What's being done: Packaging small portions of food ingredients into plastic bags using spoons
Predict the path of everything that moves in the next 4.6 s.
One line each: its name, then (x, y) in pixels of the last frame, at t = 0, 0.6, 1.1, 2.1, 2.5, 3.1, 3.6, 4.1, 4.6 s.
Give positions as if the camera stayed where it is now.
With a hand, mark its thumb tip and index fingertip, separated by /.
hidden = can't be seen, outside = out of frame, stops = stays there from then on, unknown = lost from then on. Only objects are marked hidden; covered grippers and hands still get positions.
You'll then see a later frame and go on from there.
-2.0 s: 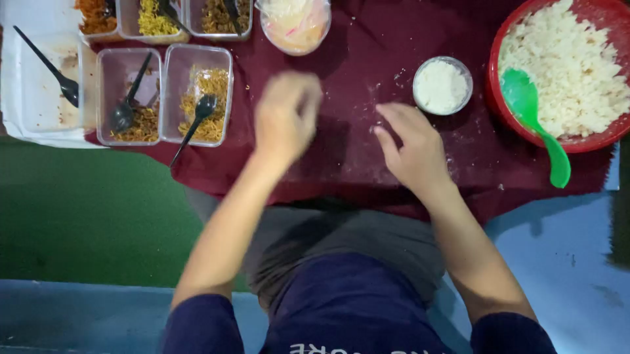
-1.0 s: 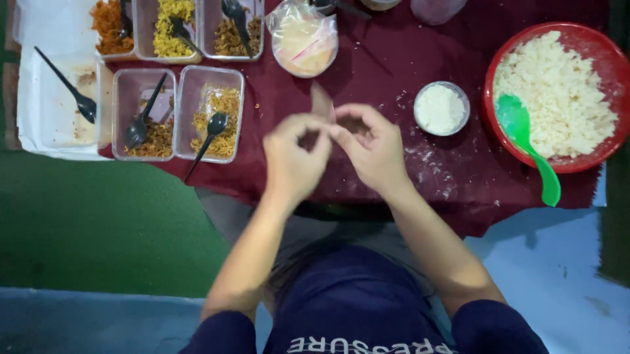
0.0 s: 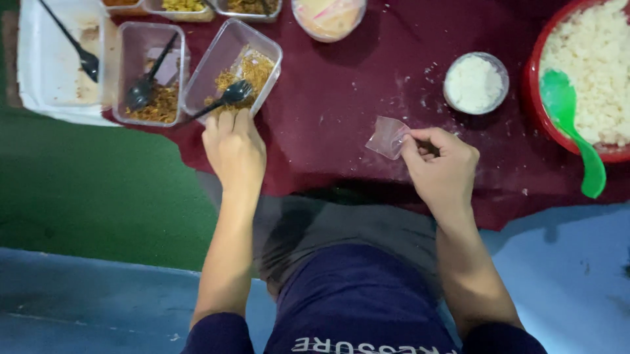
small clear zip bag: (388, 138) (428, 148) (395, 173) (374, 153) (376, 166) (331, 164) (323, 90) (333, 97) (345, 103)
clear rectangular tub of fried noodles: (233, 73) (362, 104) (369, 105) stops
black plastic spork: (219, 102) (219, 102) (219, 102) (219, 102) (219, 102) (323, 69) (417, 103) (406, 115) (404, 117)
left hand: (249, 114)/(249, 126) (336, 136)/(340, 134) (388, 181)/(397, 174) (372, 154)/(372, 154) (367, 173)/(368, 173) (316, 172)/(316, 173) (310, 97)/(312, 97) (330, 112)/(327, 110) (344, 117)/(339, 114)
right hand: (409, 141)/(409, 135) (448, 143)/(446, 135) (401, 171)/(398, 161) (383, 181)/(394, 166) (385, 167)/(386, 160) (321, 88)/(319, 71) (422, 96)/(426, 91) (419, 106)/(414, 106) (415, 110)/(409, 108)

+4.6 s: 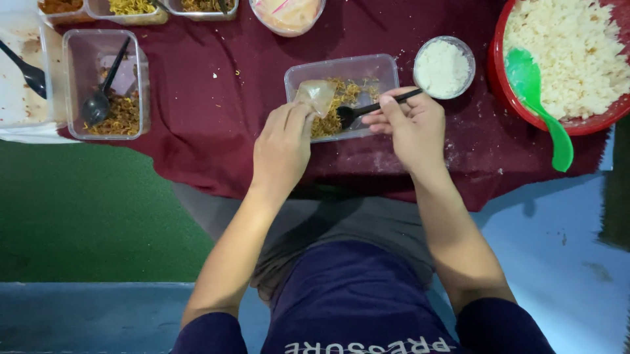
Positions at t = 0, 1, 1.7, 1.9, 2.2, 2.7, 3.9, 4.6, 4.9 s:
small clear zip bag: (315, 96) (347, 95) (345, 100) (349, 101) (351, 103) (350, 101) (359, 92) (349, 93) (345, 93)
black plastic spork: (375, 106) (419, 79) (410, 88) (399, 89) (398, 90) (390, 81) (419, 69) (401, 68) (382, 59)
left hand: (315, 111)/(310, 108) (340, 99)/(333, 101) (331, 102)/(335, 100) (339, 100)/(343, 97) (341, 108)/(343, 102) (346, 102)/(346, 102) (359, 101)/(355, 109) (349, 107)/(351, 109) (350, 107)/(349, 108)
right hand: (386, 97)/(381, 96) (437, 72)/(430, 70) (423, 82)/(418, 84) (405, 82)/(403, 84) (403, 84)/(399, 84) (393, 80)/(391, 81) (429, 64)/(424, 69) (365, 99)/(371, 93) (358, 106)/(359, 108)

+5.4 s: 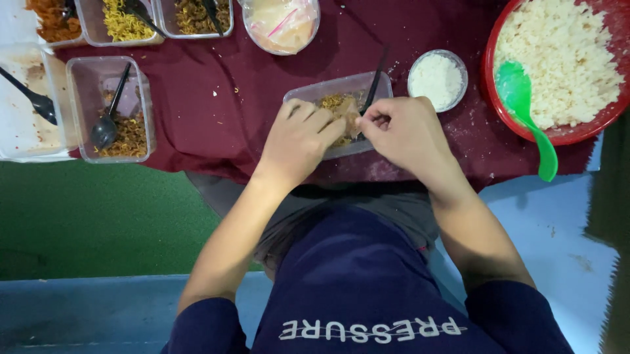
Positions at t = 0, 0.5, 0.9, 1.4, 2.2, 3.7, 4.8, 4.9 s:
small clear zip bag: (346, 117) (348, 122) (341, 118) (346, 119) (334, 116) (311, 112) (340, 111) (341, 113)
black plastic spork: (372, 90) (372, 90) (372, 90) (372, 90) (372, 90) (369, 124) (391, 108) (391, 108)
left hand: (339, 122)/(340, 123) (350, 128)/(348, 123) (330, 121)/(340, 118) (340, 124)/(345, 127) (329, 121)/(333, 124) (300, 122)/(301, 119) (331, 115)/(337, 108) (331, 115)/(335, 111)
right hand: (361, 122)/(365, 122) (363, 124)/(361, 115) (354, 131)/(349, 116) (353, 125)/(354, 111) (385, 75)/(404, 64) (384, 118)/(378, 115) (401, 106)/(398, 101) (401, 103)/(396, 102)

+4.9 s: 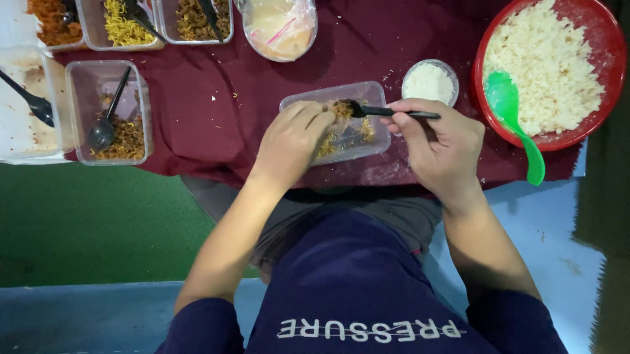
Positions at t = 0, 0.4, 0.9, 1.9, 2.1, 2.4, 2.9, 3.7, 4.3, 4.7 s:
small clear zip bag: (338, 118) (339, 117) (340, 119) (310, 117) (310, 117) (311, 117) (318, 113) (345, 127) (339, 121) (341, 122)
black plastic spork: (387, 112) (383, 111) (371, 116) (391, 125) (378, 129) (370, 132) (396, 120) (366, 114) (392, 108) (387, 113)
left hand: (328, 120)/(332, 116) (330, 122)/(331, 121) (338, 124)/(339, 122) (305, 125)/(301, 126) (308, 125)/(302, 126) (309, 124)/(303, 125) (321, 119)/(316, 119) (340, 126)/(340, 123) (335, 125)/(334, 123) (339, 125)/(339, 121)
right hand: (396, 108)/(392, 107) (393, 109)/(390, 108) (379, 113)/(374, 110) (409, 119)/(400, 119) (390, 124)/(382, 122) (390, 122)/(381, 121) (424, 108)/(415, 111) (369, 109)/(364, 107) (404, 98)/(397, 102) (397, 110)/(391, 110)

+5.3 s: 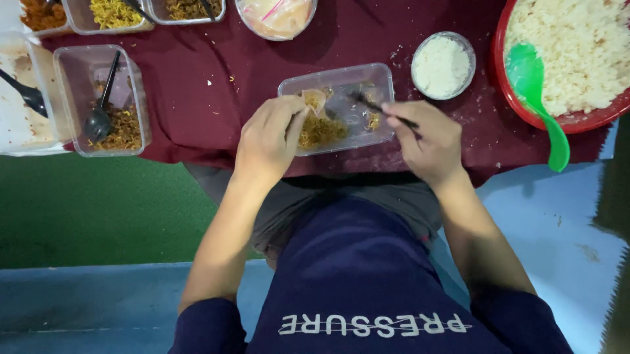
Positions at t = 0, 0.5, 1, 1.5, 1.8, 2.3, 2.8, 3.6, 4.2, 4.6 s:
small clear zip bag: (314, 102) (313, 109) (306, 104) (322, 97) (334, 104) (332, 101) (332, 103) (334, 101) (321, 98) (323, 115)
black plastic spork: (384, 111) (371, 118) (375, 116) (408, 99) (407, 88) (389, 102) (353, 123) (364, 121) (408, 120) (373, 132)
left hand: (305, 110)/(305, 110) (305, 120)/(308, 119) (299, 109)/(302, 107) (317, 97)/(320, 96) (328, 104)/(332, 104) (326, 108)/(328, 107) (333, 111)/(335, 105) (335, 112)/(338, 108) (319, 103)/(312, 102) (323, 112)/(318, 112)
right hand: (387, 114)/(383, 110) (390, 112)/(381, 108) (401, 105)/(389, 103) (447, 90)/(434, 86) (436, 72)/(425, 72) (420, 91)/(417, 89) (357, 116)/(350, 115) (366, 125)/(361, 125) (429, 111)/(438, 103) (412, 123)/(453, 96)

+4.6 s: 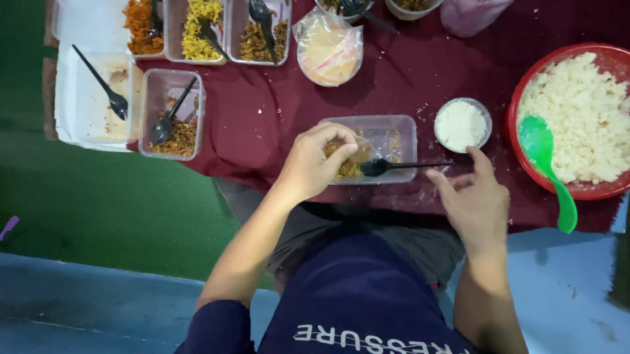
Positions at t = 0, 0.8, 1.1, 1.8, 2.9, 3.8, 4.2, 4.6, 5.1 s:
small clear zip bag: (356, 149) (376, 163) (380, 162) (375, 163) (379, 152) (429, 145) (434, 151) (383, 163) (339, 137)
clear rectangular tub of fried noodles: (368, 149) (368, 149) (368, 149) (368, 149) (368, 149) (367, 148) (382, 124) (394, 133) (394, 133)
left hand: (357, 147)/(353, 146) (377, 170)/(378, 140) (378, 162)/(377, 159) (374, 155)/(373, 154) (378, 156)/(377, 145) (331, 123)/(333, 120) (336, 151)/(337, 149) (365, 159)/(356, 144) (332, 131)/(333, 128)
right hand: (432, 169)/(470, 152) (385, 167)/(387, 164) (382, 161)/(385, 160) (381, 157)/(382, 154) (392, 136)/(393, 131) (449, 137)/(452, 132) (455, 143)/(457, 138) (394, 155)/(395, 149) (394, 155)/(392, 147)

